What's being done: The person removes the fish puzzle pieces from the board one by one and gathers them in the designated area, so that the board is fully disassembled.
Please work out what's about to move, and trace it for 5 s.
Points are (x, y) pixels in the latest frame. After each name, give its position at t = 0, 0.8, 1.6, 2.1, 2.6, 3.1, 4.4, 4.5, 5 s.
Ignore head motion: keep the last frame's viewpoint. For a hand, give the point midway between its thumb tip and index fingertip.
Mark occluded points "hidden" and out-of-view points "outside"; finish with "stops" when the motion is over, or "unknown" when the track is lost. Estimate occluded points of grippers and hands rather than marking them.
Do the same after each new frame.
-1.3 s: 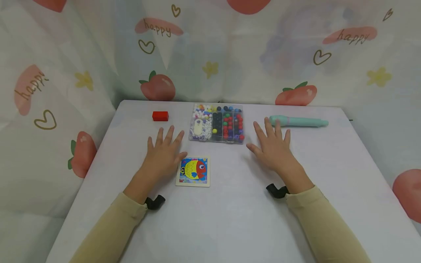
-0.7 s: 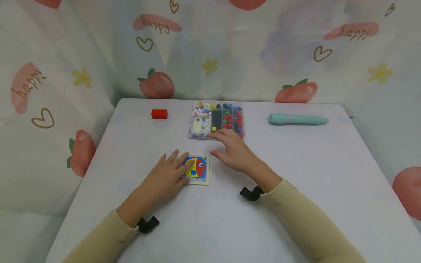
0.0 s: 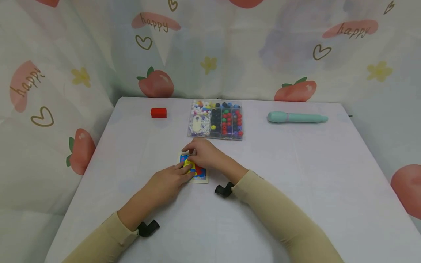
blue corner puzzle piece with yellow patch: (184, 158) (184, 158) (184, 158) (184, 158) (184, 158) (184, 158) (184, 157) (185, 156) (195, 155)
right hand: (193, 155) (193, 157) (195, 158) (196, 158) (196, 158) (194, 159) (192, 154) (192, 153) (204, 151)

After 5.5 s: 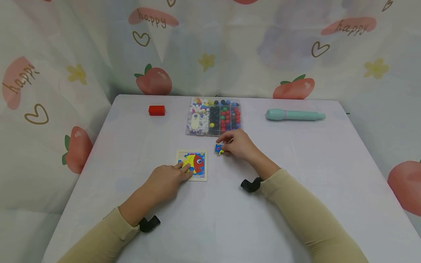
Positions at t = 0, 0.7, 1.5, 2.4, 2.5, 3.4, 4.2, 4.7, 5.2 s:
right hand: (226, 145) (230, 149) (231, 150) (210, 152) (205, 153) (195, 160) (195, 158) stops

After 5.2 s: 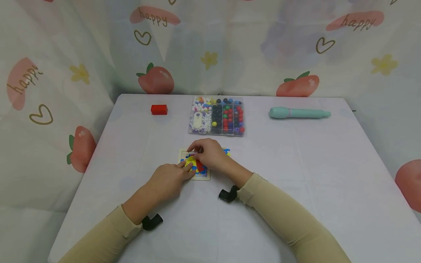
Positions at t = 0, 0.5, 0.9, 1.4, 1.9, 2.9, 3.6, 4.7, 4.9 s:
yellow, red and blue edge puzzle piece: (193, 154) (207, 154) (231, 154) (245, 152) stops
left hand: (198, 176) (198, 177) (197, 177) (197, 177) (197, 178) (198, 177) (207, 177) stops
right hand: (198, 154) (215, 152) (239, 151) (253, 150) (253, 151) (248, 147) (213, 155) (209, 159) (209, 155)

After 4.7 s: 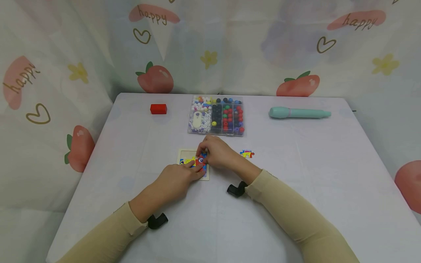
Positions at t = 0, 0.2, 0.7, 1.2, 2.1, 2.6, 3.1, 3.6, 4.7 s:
blue and red corner puzzle piece: (203, 155) (202, 155) (201, 155) (207, 154) (260, 155) (270, 155) stops
left hand: (206, 175) (206, 175) (206, 175) (206, 176) (206, 176) (206, 176) (206, 176) (207, 177) (192, 162)
right hand: (209, 159) (208, 155) (207, 153) (214, 151) (266, 152) (276, 152) (275, 153) (277, 152) (218, 161)

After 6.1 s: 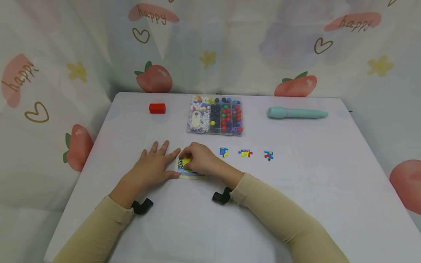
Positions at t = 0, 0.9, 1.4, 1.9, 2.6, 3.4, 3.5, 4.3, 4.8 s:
yellow and blue fish-tail puzzle piece: (183, 163) (183, 162) (182, 164) (182, 163) (207, 158) (223, 167) stops
right hand: (190, 163) (190, 161) (190, 161) (190, 161) (215, 156) (231, 164) (231, 165) (232, 164) (229, 155)

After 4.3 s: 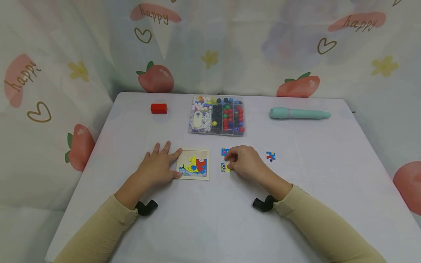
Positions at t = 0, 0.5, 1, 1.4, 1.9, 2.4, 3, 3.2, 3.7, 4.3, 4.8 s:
yellow fish-body puzzle piece: (193, 164) (193, 164) (193, 164) (192, 162) (192, 163) (193, 162) (193, 162) (193, 162) (207, 155) (243, 160) (247, 167)
left hand: (188, 162) (193, 168) (210, 189) (209, 192) unknown
right hand: (234, 164) (231, 156) (206, 158) (200, 162) (200, 164) (200, 162) (200, 160) (201, 159) (216, 151) (251, 157) (255, 165)

